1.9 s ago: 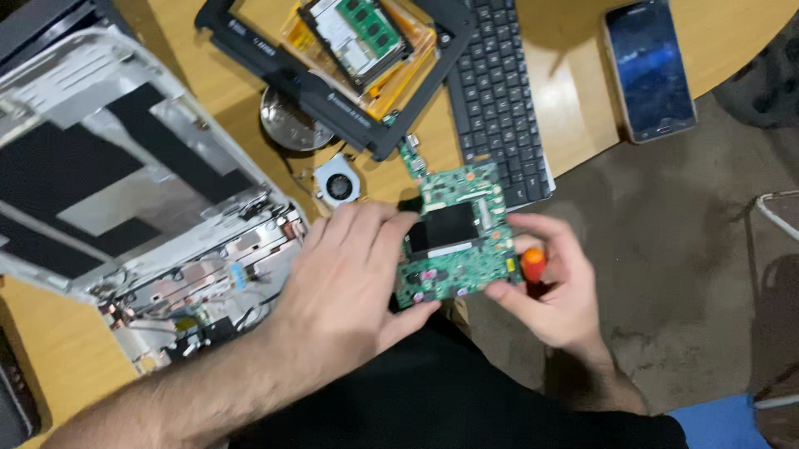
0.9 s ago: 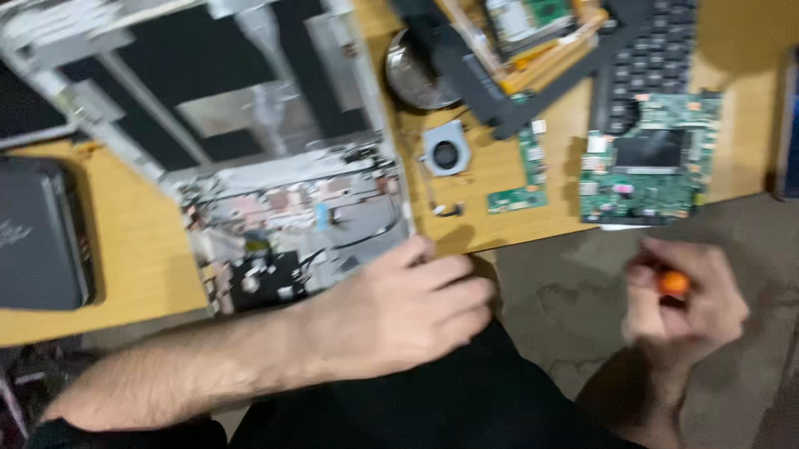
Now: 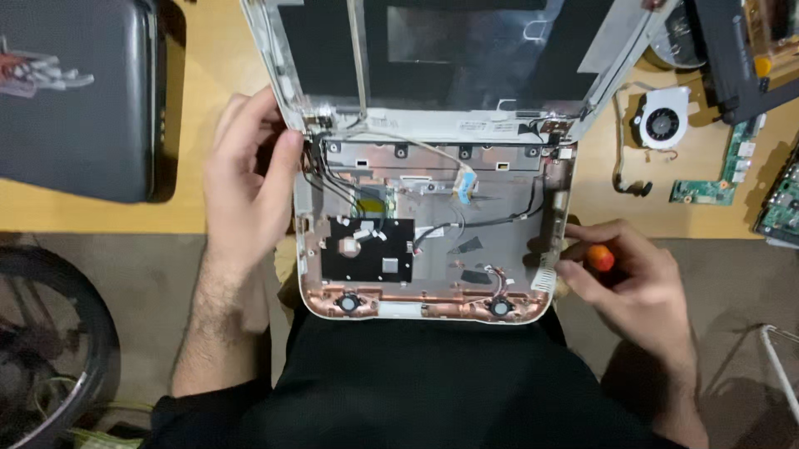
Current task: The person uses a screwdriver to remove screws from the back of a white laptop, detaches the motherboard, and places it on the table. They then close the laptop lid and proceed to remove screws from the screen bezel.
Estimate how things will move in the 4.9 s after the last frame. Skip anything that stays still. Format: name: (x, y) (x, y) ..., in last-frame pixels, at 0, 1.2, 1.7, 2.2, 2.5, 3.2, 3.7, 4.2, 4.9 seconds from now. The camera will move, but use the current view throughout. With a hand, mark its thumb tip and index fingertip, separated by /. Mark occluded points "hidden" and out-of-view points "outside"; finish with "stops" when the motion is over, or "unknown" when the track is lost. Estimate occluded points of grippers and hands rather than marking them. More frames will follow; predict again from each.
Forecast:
red and orange screwdriver: (599, 258) (635, 99) (642, 87) outside (792, 127) (632, 316) (587, 306) (552, 297) (538, 206)
white laptop shell with GP Pro sticker: (431, 156) (425, 145) (421, 134) (409, 141) (403, 179) (409, 233) (422, 213) (419, 195) (411, 87)
left hand: (295, 129)/(292, 84) (288, 127)/(287, 96) (260, 107)/(211, 22) (151, 6)/outside (161, 112)/(128, 80) (274, 327)/(266, 335) (317, 308)/(315, 312) (322, 290)/(331, 288) (327, 199)/(319, 179)
right hand: (562, 270)/(570, 234) (570, 115)/(634, 85) (557, 108)/(633, 79) (684, 2)/(699, 11) (676, 60)/(753, 9) (584, 348)/(602, 299) (538, 297)/(539, 286) (523, 290)/(520, 283) (517, 196)/(525, 171)

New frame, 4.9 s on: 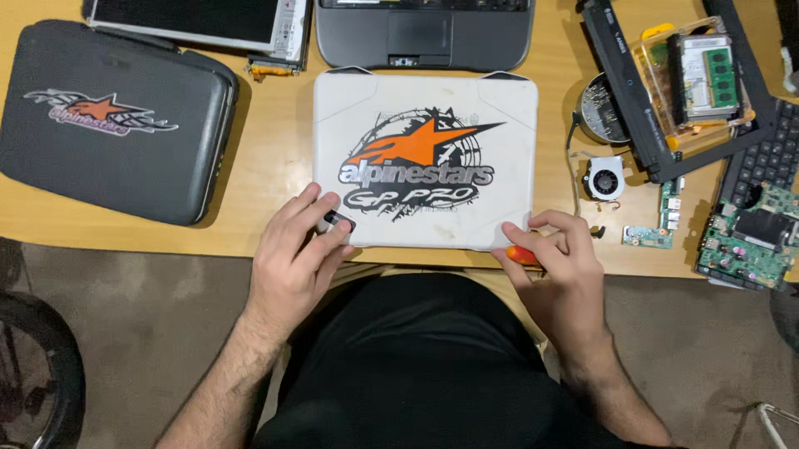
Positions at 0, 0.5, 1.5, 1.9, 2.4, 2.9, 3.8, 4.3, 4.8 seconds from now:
red and orange screwdriver: (522, 254) (534, 234) (543, 231) (541, 229) (540, 228) (546, 209) (540, 238) (559, 74) (562, 45)
white laptop shell with GP Pro sticker: (424, 160) (424, 145) (418, 149) (420, 148) (425, 146) (429, 126) (411, 193) (408, 172) (408, 172)
dark gray palmrest frame: (422, 31) (422, 31) (422, 31) (422, 31) (422, 31) (422, 31) (422, 31) (422, 31) outside
left hand: (354, 239)/(349, 224) (359, 232)/(309, 181) (360, 237)/(329, 194) (367, 230)/(313, 168) (365, 233)/(321, 170) (356, 210)/(304, 132) (321, 209)/(302, 195) (338, 73)/(305, 24) (328, 57)/(305, 15)
right hand: (505, 247)/(509, 225) (493, 231)/(519, 203) (505, 236)/(548, 199) (502, 230)/(542, 189) (505, 235)/(529, 194) (517, 219)/(538, 190) (506, 260)/(522, 223) (527, 72)/(533, 66) (521, 56)/(544, 59)

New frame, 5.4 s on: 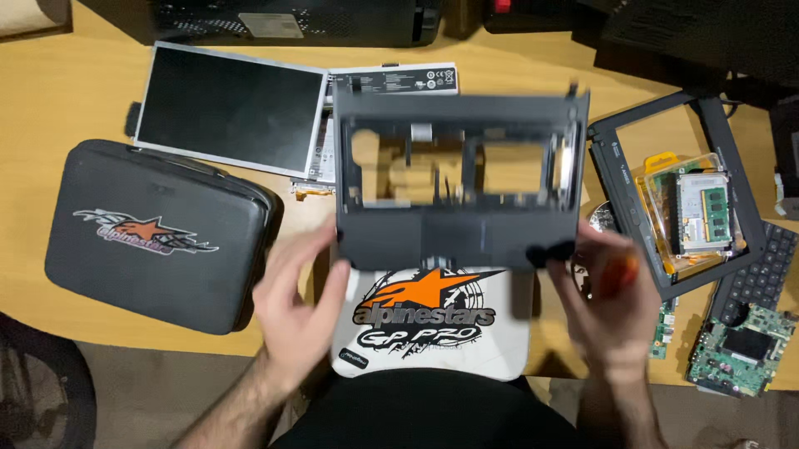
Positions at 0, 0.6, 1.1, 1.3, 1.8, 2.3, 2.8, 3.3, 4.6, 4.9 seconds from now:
red and orange screwdriver: (617, 274) (567, 378) (560, 322) (559, 289) (561, 247) (475, 281) stops
white laptop shell with GP Pro sticker: (431, 314) (435, 303) (459, 229) (467, 196) (472, 161) (470, 178) stops
dark gray palmrest frame: (458, 181) (441, 282) (465, 212) (475, 180) (481, 137) (479, 163) stops
left hand: (342, 261)/(330, 230) (375, 385)/(348, 344) (394, 308)/(370, 267) (402, 270)/(381, 227) (412, 237)/(389, 189) (428, 272)/(408, 234) (457, 293)/(474, 283) (509, 399)/(509, 374) (444, 380)/(412, 374) (127, 256)/(84, 273)
right hand: (549, 265)/(586, 226) (504, 383)/(543, 370) (513, 311)/(568, 262) (509, 282)/(573, 235) (524, 241)/(566, 214) (499, 297)/(481, 271) (489, 368)/(497, 346) (474, 403)/(493, 396) (468, 389)/(451, 365) (439, 373)/(435, 359)

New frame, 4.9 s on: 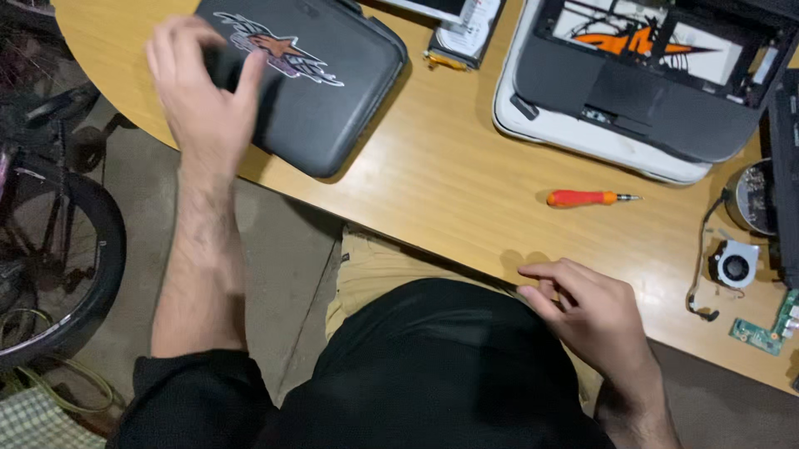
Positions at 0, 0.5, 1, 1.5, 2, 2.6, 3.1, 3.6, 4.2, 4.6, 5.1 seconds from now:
red and orange screwdriver: (589, 198) (589, 198) (592, 223) (609, 348) (610, 347) (632, 359) (551, 295) (448, 233) (445, 229) (437, 228) (425, 227)
gray-lidded netbook with white interior: (293, 77) (350, 136) (440, 204) (492, 229) (493, 225) (510, 220) (521, 213) (514, 208) (510, 206) (513, 211) (515, 216)
left hand: (263, 52)/(222, 50) (315, 146)/(248, 84) (403, 245)/(359, 170) (406, 316)/(429, 215) (377, 101)/(430, 121) (455, 26)/(477, 29) outside/(487, 31) (463, 17)/(450, 44) (446, 30)/(488, 40) (452, 40)/(491, 41) (458, 48)/(492, 44)
right hand: (522, 289)/(522, 273) (514, 233)/(504, 223) (595, 231)/(593, 210) (580, 333)/(609, 295) (559, 332)/(588, 319) (577, 357)/(606, 320) (514, 301)/(511, 254) (434, 243)/(441, 227) (435, 239)/(431, 231) (431, 254)/(440, 255) (422, 250)/(402, 239)

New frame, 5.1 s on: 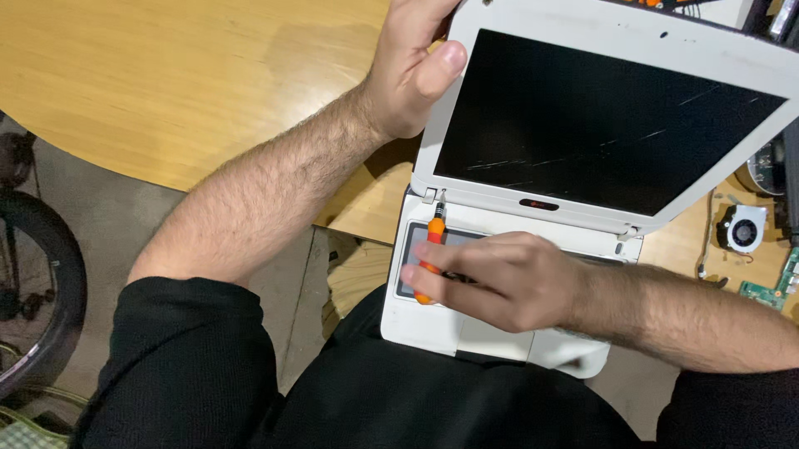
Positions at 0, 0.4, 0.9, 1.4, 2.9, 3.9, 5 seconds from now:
red and orange screwdriver: (432, 249) (439, 252) (443, 255) (440, 254) (443, 256) (440, 255) (578, 327)
gray-lidded netbook with white interior: (524, 217) (531, 218) (532, 219) (535, 218) (534, 218) (536, 218) (549, 218)
left hand: (459, 40)/(495, 25) (464, 41)/(495, 27) (465, 44)/outside (468, 46)/outside (466, 52)/outside (468, 57)/(497, 19) (461, 15)/outside
right hand: (431, 276)/(409, 270) (436, 296)/(417, 273) (428, 334)/(439, 281) (431, 313)/(420, 283) (434, 334)/(439, 274) (444, 315)/(410, 273) (552, 324)/(582, 336)

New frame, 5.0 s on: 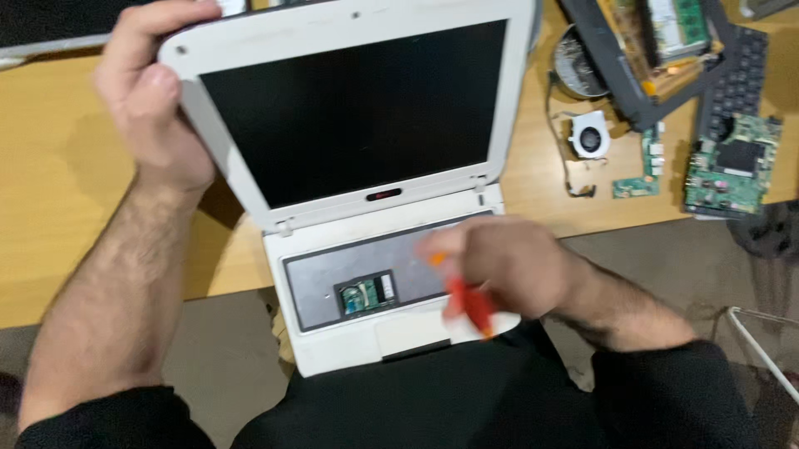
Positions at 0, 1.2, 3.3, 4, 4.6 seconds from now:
red and orange screwdriver: (464, 293) (605, 68) (573, 236) (209, 88) (202, 99)
gray-lidded netbook with white interior: (385, 210) (389, 209) (379, 214) (327, 236) (329, 230)
round metal screw dish: (579, 62) (571, 60) (498, 157) stops
left hand: (168, 73)/(207, 14) (183, 93)/(206, 15) (187, 57)/(194, 45) (131, 83)/(225, 13) (168, 61)/outside
right hand: (444, 299)/(469, 300) (570, 92)/(588, 83) (557, 242)/(529, 214) (189, 95)/(184, 41) (165, 95)/(190, 70)

